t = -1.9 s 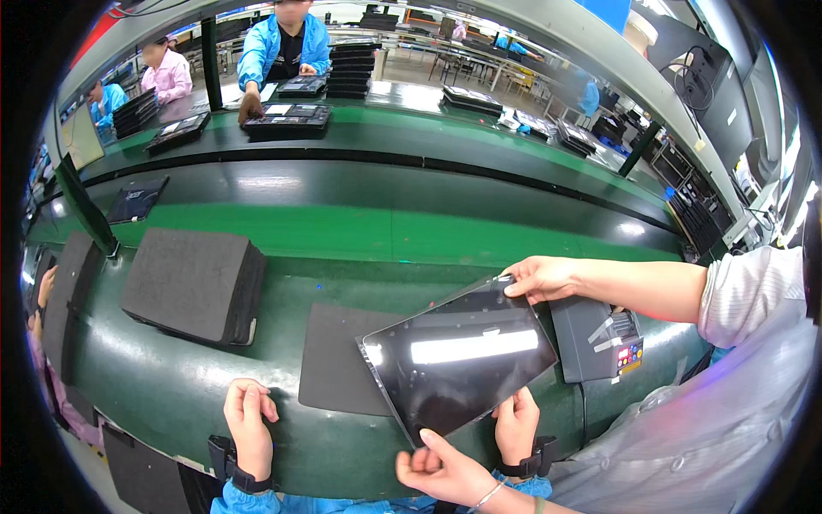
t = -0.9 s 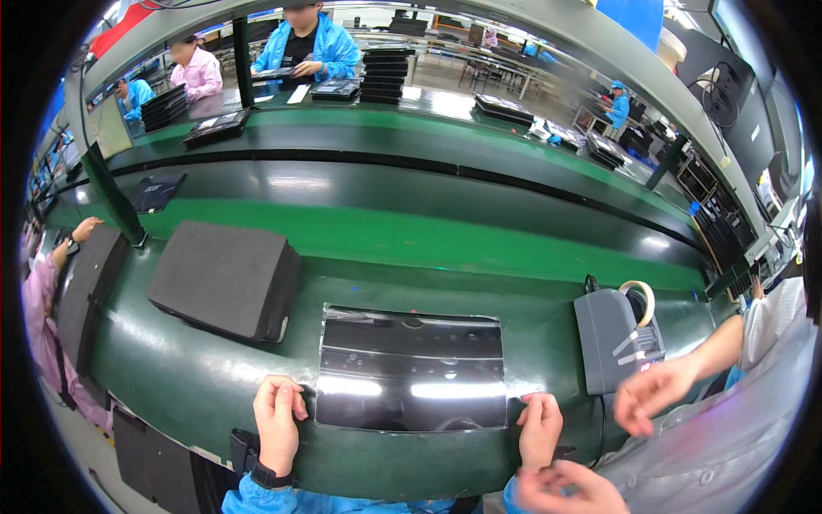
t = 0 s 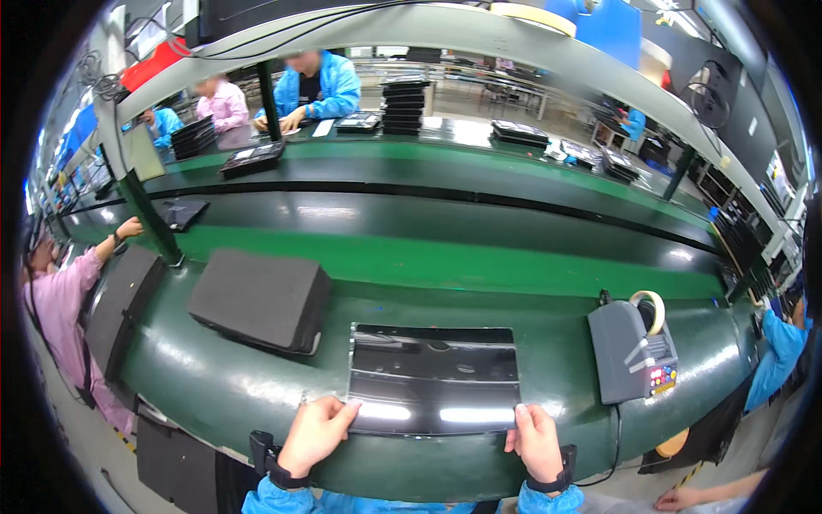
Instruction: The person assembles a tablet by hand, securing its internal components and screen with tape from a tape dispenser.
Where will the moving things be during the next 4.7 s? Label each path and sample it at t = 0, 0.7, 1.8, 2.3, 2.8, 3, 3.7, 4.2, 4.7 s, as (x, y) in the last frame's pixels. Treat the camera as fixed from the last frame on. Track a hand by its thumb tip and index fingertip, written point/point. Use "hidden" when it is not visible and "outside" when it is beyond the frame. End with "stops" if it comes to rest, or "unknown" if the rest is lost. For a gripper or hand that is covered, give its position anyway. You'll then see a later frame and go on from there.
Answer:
black Acer tablet: (434, 380) (443, 387) (470, 383) (493, 386) (489, 381) (488, 380) (481, 377) (477, 381) (466, 386)
small piece of beige tape: hidden hidden (650, 394) (647, 400) (587, 379) (528, 344) (522, 345) (527, 345) hidden
left hand: (356, 405)/(346, 423) (408, 444)/(395, 453) (478, 319)/(472, 318) (466, 310)/(465, 311) (469, 310)/(466, 311) (474, 313)/(467, 314) (480, 319)/(470, 315) (492, 339)/(477, 306) (493, 335)/(478, 307)
right hand: (519, 409)/(513, 422) (563, 372)/(554, 383) (549, 364)/(546, 363) (649, 406)/(636, 408) (588, 386)/(582, 397) (526, 342)/(525, 358) (519, 349)/(523, 366) (514, 356)/(520, 354) (519, 340)/(521, 362)

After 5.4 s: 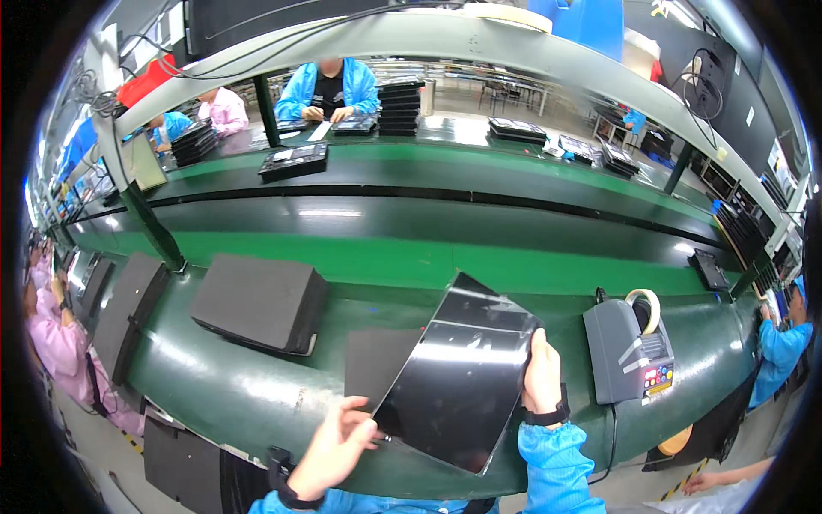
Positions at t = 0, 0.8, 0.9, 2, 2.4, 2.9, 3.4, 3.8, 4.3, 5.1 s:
black Acer tablet: (459, 373) (474, 411) (474, 414) (465, 460) (457, 454) (450, 456) (438, 427) (450, 395) (463, 352) (467, 347)
small piece of beige tape: hidden (545, 449) (544, 452) hidden hidden hidden (501, 478) (521, 446) (537, 397) (535, 393)
small piece of beige tape: (646, 401) (646, 401) (646, 401) (533, 406) (462, 400) (448, 400) (421, 373) (424, 335) (432, 296) (438, 296)
left hand: (370, 424)/(365, 401) (383, 387)/(380, 365) (384, 389)/(381, 366) (420, 421)/(420, 396) (413, 412)/(411, 389) (410, 409)/(410, 386) (370, 384)/(369, 361) (370, 346)/(370, 327) (383, 309)/(383, 294) (394, 305)/(395, 293)
right hand: (542, 330)/(518, 337) (650, 423)/(636, 425) (653, 416)/(638, 419) (473, 417)/(493, 411) (478, 401)/(488, 389) (453, 407)/(462, 400) (564, 386)/(564, 381) (547, 402)/(529, 409) (555, 352)/(535, 358) (553, 350)/(531, 357)

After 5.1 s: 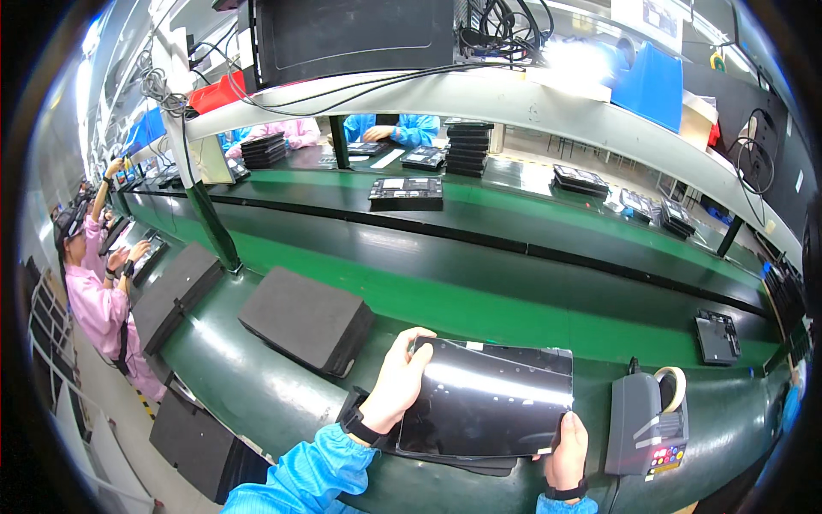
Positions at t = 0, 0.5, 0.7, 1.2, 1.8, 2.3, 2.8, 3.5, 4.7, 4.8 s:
black Acer tablet: (489, 398) (490, 398) (489, 396) (500, 392) (515, 366) (500, 287) (485, 284) (441, 273) stops
dark gray foam sheets: (475, 465) (475, 465) (475, 465) (475, 465) (475, 465) (475, 465) (475, 465) (441, 427) (292, 311) (295, 310)
small piece of beige tape: (545, 451) (547, 451) (545, 450) (563, 449) (554, 359) (546, 317) (461, 299) stops
small piece of beige tape: (474, 346) (471, 344) (473, 342) (483, 335) (496, 309) (485, 256) (464, 254) (464, 254) hidden hidden
left hand: (430, 348)/(433, 337) (429, 346)/(431, 336) (431, 344)/(433, 332) (438, 339)/(440, 328) (442, 343)/(449, 343) (450, 265)/(449, 269) (447, 269)/(436, 270) (402, 406)/(384, 395) (242, 276)/(246, 293) (244, 276)/(246, 292)
right hand: (572, 413)/(550, 416) (570, 415)/(550, 416) (569, 414)/(549, 416) (573, 413)/(554, 415) (576, 421)/(571, 410) (558, 477)/(555, 469) (555, 477)/(551, 472) (512, 431)/(536, 423) (531, 446)/(532, 433) (529, 446)/(530, 433)

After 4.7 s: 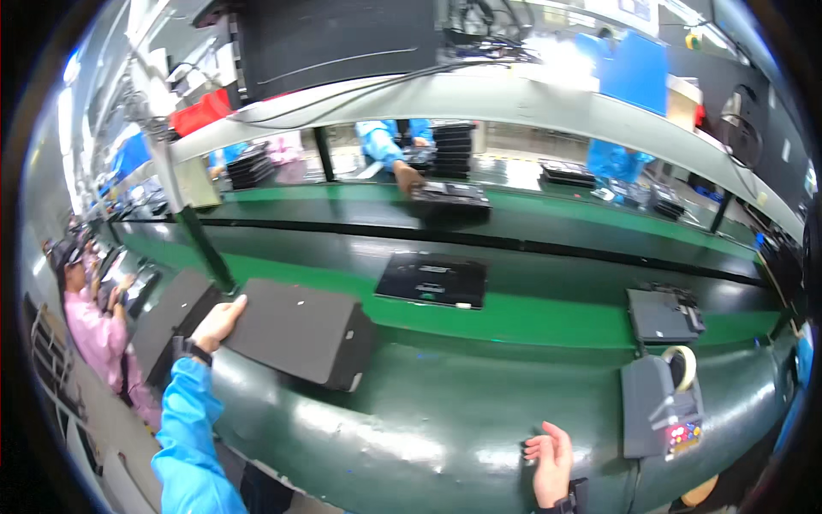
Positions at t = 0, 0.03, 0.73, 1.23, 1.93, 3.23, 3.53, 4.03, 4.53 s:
tablet screen panel with silver back: (659, 316) (659, 316) (659, 316) (636, 317) (638, 314) (497, 456) (478, 464) stops
tablet chassis with battery and circuit boards: (676, 305) (676, 305) (676, 305) (676, 305) (661, 291) (491, 408) (483, 416) stops
left hand: (241, 299)/(246, 315) (242, 299)/(246, 314) (425, 381)/(436, 368) (602, 314)/(596, 318) (618, 301)/(616, 304) (466, 476)/(457, 457) (430, 484)/(424, 474) (425, 434)/(426, 428) (431, 440)/(433, 438)
right hand: (546, 439)/(545, 426) (544, 439)/(543, 426) (532, 442)/(528, 436) (587, 460)/(578, 461) (587, 466)/(582, 463) (543, 461)/(535, 464) (556, 462)/(545, 468) (542, 468)/(532, 460) (546, 469)/(537, 459)

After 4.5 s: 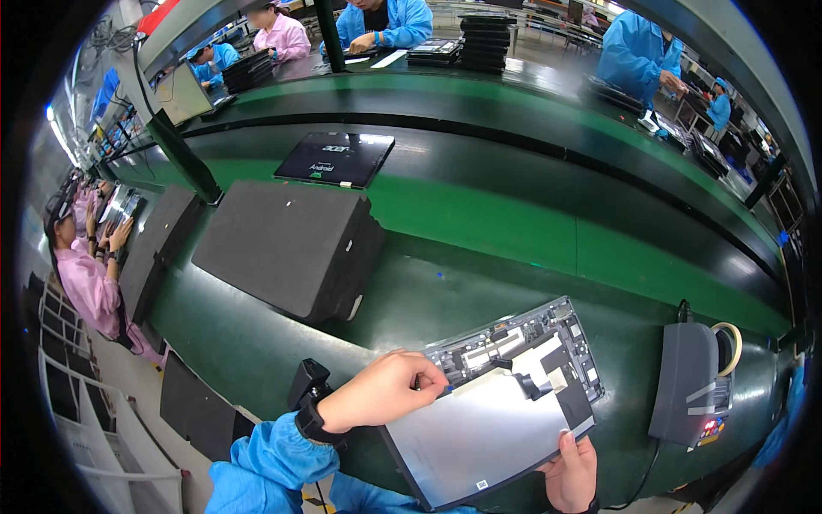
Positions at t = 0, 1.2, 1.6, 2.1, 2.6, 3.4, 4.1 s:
tablet screen panel with silver back: (488, 427) (488, 428) (490, 427) (488, 428) (499, 426) (502, 434) (510, 441)
thin clear adhesive liner with blue tab: (448, 388) (452, 390) (455, 390) (460, 323) (463, 263) (441, 279) (441, 279)
left hand: (438, 390)/(440, 385) (449, 390)/(445, 385) (450, 392)/(445, 388) (459, 385)/(451, 379) (449, 269)/(439, 268) (432, 348)/(447, 340) (453, 483)/(466, 476)
right hand: (566, 439)/(558, 423) (569, 442)/(564, 422) (568, 442)/(563, 421) (564, 439)/(556, 423) (565, 441)/(559, 421) (578, 441)/(570, 427) (604, 430)/(590, 412)

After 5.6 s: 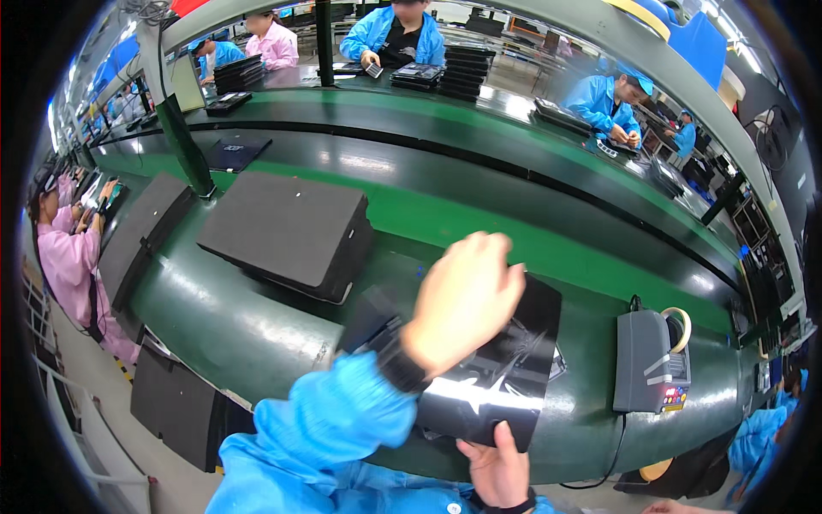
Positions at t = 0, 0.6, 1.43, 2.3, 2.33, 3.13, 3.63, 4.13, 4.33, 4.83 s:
tablet screen panel with silver back: (488, 360) (494, 364) (506, 384) (503, 327) (504, 327) (486, 345) (477, 361) (481, 361) (480, 361) (472, 361)
tablet chassis with battery and circuit boards: (546, 364) (546, 364) (546, 364) (546, 364) (546, 364) (546, 364) (546, 364) (481, 364) (479, 364) (472, 363)
left hand: (511, 271)/(496, 253) (433, 329)/(439, 339) (426, 379)/(426, 374) (413, 302)/(427, 315) (415, 299)/(426, 314) (418, 306)/(419, 306) (396, 361)/(393, 370) (407, 357)/(400, 371) (407, 357)/(399, 372) (397, 362)/(389, 375)
right hand: (504, 427)/(491, 410) (571, 408)/(547, 381) (553, 327)/(551, 335) (605, 332)/(594, 318) (605, 331)/(595, 318) (571, 339)/(564, 334) (554, 364)/(545, 360) (555, 367)/(549, 378) (547, 372)/(546, 400) (551, 342)/(560, 351)

